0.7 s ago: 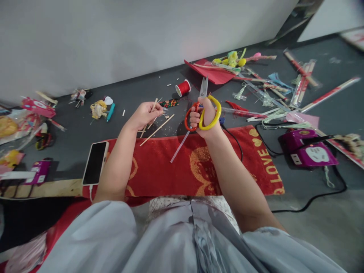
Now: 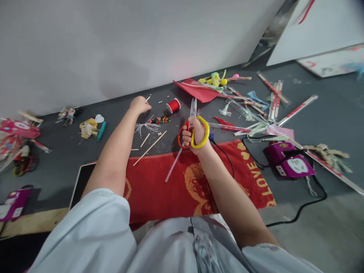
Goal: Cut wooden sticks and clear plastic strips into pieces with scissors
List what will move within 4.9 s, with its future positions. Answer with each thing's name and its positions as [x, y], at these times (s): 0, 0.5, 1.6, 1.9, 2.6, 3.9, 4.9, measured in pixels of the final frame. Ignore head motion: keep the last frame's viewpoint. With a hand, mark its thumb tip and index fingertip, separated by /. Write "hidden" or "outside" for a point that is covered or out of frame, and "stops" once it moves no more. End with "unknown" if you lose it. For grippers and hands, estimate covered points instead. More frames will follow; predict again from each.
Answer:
scissors with red and yellow handles: [193, 125] [190, 124] [188, 125] [185, 128] [187, 127] [184, 122] [187, 120]
short wooden stick: [147, 99] [163, 86] [153, 98] [149, 122] [151, 130] [164, 137] [165, 137]
left hand: [150, 109]/[148, 109] [165, 96]/[163, 96] [157, 107]/[154, 108] [156, 133]/[152, 136] [155, 137]/[156, 135] [170, 137]/[167, 134] [169, 136]/[167, 134]
right hand: [188, 116]/[187, 127] [185, 118]/[184, 129] [182, 120]/[182, 130] [178, 124]/[180, 132] [179, 121]/[181, 132] [165, 133]/[175, 132] [167, 130]/[177, 131]

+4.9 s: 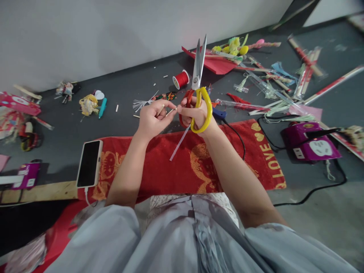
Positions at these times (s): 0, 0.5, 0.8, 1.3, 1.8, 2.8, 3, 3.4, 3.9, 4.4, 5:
scissors with red and yellow handles: [197, 89] [194, 93] [193, 93] [194, 94] [192, 96] [186, 99] [184, 99] [185, 100] [187, 98] stops
short wooden stick: [170, 112] [153, 101] hidden hidden hidden hidden hidden hidden hidden hidden hidden
long wooden stick: hidden hidden [130, 125] [130, 125] [130, 125] [140, 119] [131, 144] [129, 128] [116, 119] [108, 128] [156, 141]
left hand: [175, 111]/[172, 110] [158, 109]/[157, 107] [160, 114]/[160, 114] [157, 113]/[158, 111] unknown
right hand: [173, 102]/[184, 104] [174, 110]/[184, 106] [175, 110]/[184, 107] [178, 110]/[185, 107] [178, 109]/[182, 110] [174, 111]/[184, 114] [173, 111]/[183, 113] [173, 112]/[182, 114] [172, 110]/[184, 112] [175, 110]/[184, 112] [177, 110]/[185, 112]

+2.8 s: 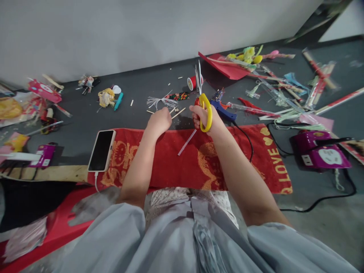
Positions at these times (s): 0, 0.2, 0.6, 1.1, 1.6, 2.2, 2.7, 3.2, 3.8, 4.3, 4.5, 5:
scissors with red and yellow handles: [201, 97] [199, 97] [199, 98] [201, 96] [202, 96] [203, 95] [204, 94] [204, 94] [190, 103] [178, 116] [176, 116] [175, 118]
short wooden stick: hidden hidden hidden hidden hidden hidden hidden hidden [164, 89] [158, 97] [158, 98] [157, 102]
long wooden stick: [154, 113] [143, 136] [142, 121] [132, 110] [124, 118] [165, 136] [171, 138] [162, 141] hidden hidden hidden hidden
left hand: [168, 115]/[169, 117] [168, 111]/[169, 114] [173, 112]/[172, 115] [167, 107]/[169, 107] [158, 105]/[157, 106] [171, 115]/[170, 116] [174, 115]/[174, 115] [172, 111]/[171, 111] [163, 92]/[164, 93] [156, 100]/[159, 99] [156, 102]/[159, 102] [155, 104]/[158, 108]
right hand: [188, 107]/[197, 111] [187, 107]/[196, 110] [186, 108]/[195, 110] [186, 106]/[197, 109] [189, 107]/[197, 109] [191, 107]/[198, 109] [191, 106]/[199, 108] [191, 106]/[199, 108] [180, 107]/[189, 115] [169, 122]/[181, 124] stops

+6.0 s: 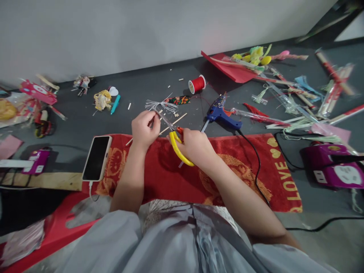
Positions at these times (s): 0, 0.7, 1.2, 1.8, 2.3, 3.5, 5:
left hand: [157, 116]/[154, 126] [156, 116]/[149, 128] [158, 115]/[152, 128] [158, 115]/[160, 122] stops
right hand: [167, 136]/[183, 140] [166, 135]/[182, 138] [166, 135]/[183, 137] [168, 135]/[183, 137] [166, 136]/[183, 137] [166, 136]/[183, 132] [166, 135]/[183, 132]

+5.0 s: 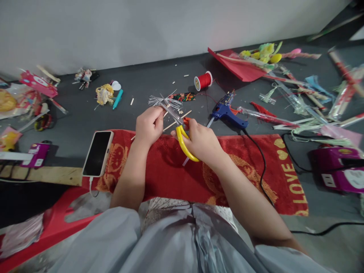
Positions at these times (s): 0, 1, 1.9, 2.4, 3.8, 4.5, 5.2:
left hand: [163, 111]/[165, 118] [166, 112]/[160, 126] [170, 113]/[162, 127] [167, 115]/[167, 126] [170, 113]/[171, 117] [171, 115]/[167, 126] [171, 116]/[168, 126]

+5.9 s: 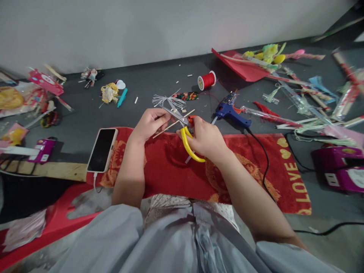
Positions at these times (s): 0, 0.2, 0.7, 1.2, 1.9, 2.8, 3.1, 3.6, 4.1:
left hand: [174, 115]/[173, 123] [175, 115]/[175, 122] [173, 117]/[174, 125] [174, 118]/[174, 126] [179, 111]/[177, 116] [173, 109]/[167, 123] [174, 110]/[168, 124] [172, 116]/[171, 123] [175, 110]/[174, 120]
right hand: [176, 130]/[191, 127] [177, 130]/[191, 130] [175, 134]/[189, 125] [180, 132]/[190, 127] [182, 131]/[193, 126] [184, 129]/[191, 120] [184, 128]/[190, 120] [181, 131]/[188, 122] [184, 129]/[192, 129]

